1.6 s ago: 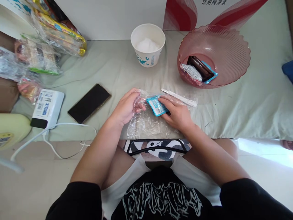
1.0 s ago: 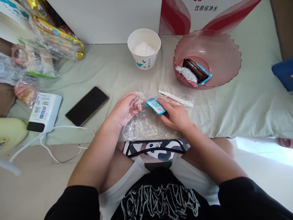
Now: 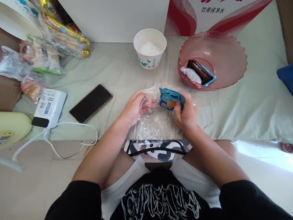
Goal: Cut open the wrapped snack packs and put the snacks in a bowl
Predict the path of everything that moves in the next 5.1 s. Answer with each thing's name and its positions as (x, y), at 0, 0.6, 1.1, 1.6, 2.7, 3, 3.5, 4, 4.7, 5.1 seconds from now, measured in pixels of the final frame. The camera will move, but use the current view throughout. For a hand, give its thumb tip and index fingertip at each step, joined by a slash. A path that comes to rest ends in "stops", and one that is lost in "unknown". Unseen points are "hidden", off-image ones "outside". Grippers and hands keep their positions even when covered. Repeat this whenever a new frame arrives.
blue snack packets: (171, 100) (171, 102) (251, 42) (212, 72) stops
clear plastic wrap: (156, 119) (156, 119) (160, 117) (159, 114) (154, 115) (157, 111) (158, 115) (155, 118) (163, 115) (161, 113)
left hand: (149, 93)/(145, 97) (149, 95)/(149, 101) (147, 96)/(145, 99) (146, 96)/(144, 98) (142, 122)/(143, 119) (141, 137)/(150, 122) (141, 119)/(144, 121) (138, 102)/(139, 95) (144, 116)/(148, 114) (142, 114)/(143, 104)
right hand: (175, 104)/(175, 90) (168, 107)/(173, 93) (235, 52)/(251, 36) (210, 59)/(212, 58) (166, 121)/(167, 108) (174, 117)/(176, 103) (172, 136)/(165, 135) (180, 136)/(180, 143) (188, 112)/(188, 114) (183, 109)/(181, 110)

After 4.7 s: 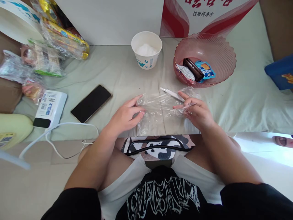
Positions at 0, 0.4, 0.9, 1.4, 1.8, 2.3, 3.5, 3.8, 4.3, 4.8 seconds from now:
clear plastic wrap: (161, 111) (159, 110) (163, 105) (161, 103) (161, 104) (160, 101) (164, 107) (164, 109) (164, 105) (165, 104)
left hand: (143, 113)/(147, 111) (142, 111)/(142, 102) (145, 112)/(145, 118) (133, 93)/(131, 102) (134, 98)/(132, 102) (131, 94)/(130, 94) (142, 104)/(140, 97) (140, 100)/(136, 101) (139, 101)/(138, 93) (142, 109)/(142, 97)
right hand: (184, 107)/(185, 109) (180, 104)/(178, 107) (179, 107)/(179, 104) (189, 99)/(192, 97) (193, 97)/(195, 97) (190, 94)/(191, 95) (196, 93)/(202, 94) (189, 98)/(199, 90) (192, 96)/(199, 90) (193, 95)/(199, 92)

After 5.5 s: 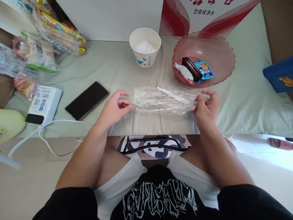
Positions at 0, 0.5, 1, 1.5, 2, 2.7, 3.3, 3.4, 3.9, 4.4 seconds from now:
clear plastic wrap: (163, 101) (161, 103) (154, 119) (142, 114) (155, 101) (160, 114) (161, 112) (159, 113) (153, 104) (155, 101)
left hand: (134, 106)/(128, 97) (133, 106)/(129, 98) (131, 104)/(121, 97) (131, 103)/(125, 94) (151, 98)/(150, 99) (151, 102)/(148, 96) (147, 100)/(144, 99) (144, 98)/(142, 98) (147, 96)/(139, 87) (151, 101)/(148, 97)

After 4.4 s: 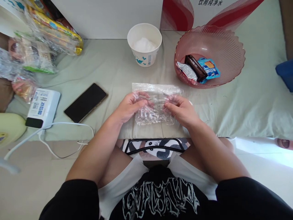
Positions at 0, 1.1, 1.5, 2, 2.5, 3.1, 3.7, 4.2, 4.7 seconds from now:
clear plastic wrap: (156, 104) (163, 97) (141, 102) (149, 24) hidden hidden hidden hidden hidden
white paper cup with blue print: (145, 45) (145, 45) (145, 45) (145, 45) (146, 36) (148, 24) (266, 30) hidden hidden
left hand: (151, 104)/(148, 99) (144, 97)/(140, 90) (136, 102)/(143, 101) (124, 88)/(125, 87) (124, 85)/(125, 87) (129, 85)/(127, 86) outside (246, 8)/(257, 5) (80, 77)/(78, 76)
right hand: (162, 103)/(165, 101) (167, 102)/(173, 99) (139, 103)/(148, 100) (148, 42)/(150, 36) unknown

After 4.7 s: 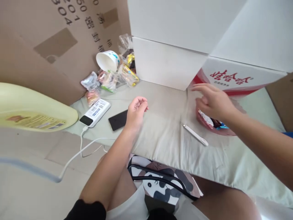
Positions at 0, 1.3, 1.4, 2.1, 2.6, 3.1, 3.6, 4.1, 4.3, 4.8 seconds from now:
yellow snack sticks: (129, 75) (129, 75) (129, 75) (129, 76) (171, 106) (182, 126) (189, 133) (184, 128) (186, 129) (186, 130)
clear plastic wrap: (128, 76) (128, 76) (128, 76) (127, 77) (173, 104) (183, 123) (188, 132) (184, 130) (186, 130) (187, 130)
left hand: (147, 104)/(146, 103) (150, 108)/(149, 114) (150, 109)/(149, 114) (146, 104)/(144, 110) (159, 125)/(165, 111) (185, 135)/(182, 127) (188, 141)/(186, 120) (184, 133)/(181, 125) (188, 134)/(183, 131) (187, 132)/(181, 122)
right hand: (198, 99)/(189, 92) (185, 104)/(186, 95) (185, 103)/(186, 95) (133, 84)/(134, 80) (165, 116)/(165, 111) (189, 139)/(188, 130) (189, 135)/(183, 129) (183, 138)/(182, 128) (186, 132)/(183, 131) (189, 132)/(192, 122)

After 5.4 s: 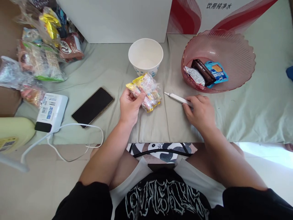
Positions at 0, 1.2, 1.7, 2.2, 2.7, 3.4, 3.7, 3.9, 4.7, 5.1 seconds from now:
yellow snack sticks: (146, 92) (145, 93) (158, 111) (160, 109) (160, 109) (154, 117) (156, 117) (156, 117) (152, 119) (157, 117)
clear plastic wrap: (146, 91) (147, 93) (159, 111) (171, 110) (181, 112) (153, 114) (151, 116) (152, 117) (160, 133) (155, 134)
left hand: (146, 93)/(138, 89) (145, 96)/(131, 84) (147, 101)/(141, 95) (134, 101)/(132, 94) (143, 106)/(144, 109) (135, 91)/(134, 101) (136, 91)/(135, 100) (136, 90)/(135, 100) (141, 120)/(138, 124) (141, 116)/(137, 118)
right hand: (184, 103)/(184, 100) (183, 104)/(180, 100) (175, 115)/(170, 102) (202, 104)/(201, 102) (170, 132)/(165, 133) (164, 129)/(161, 127) (164, 133)/(162, 124) (166, 137)/(167, 141) (159, 126)/(148, 112) (159, 122)/(152, 105)

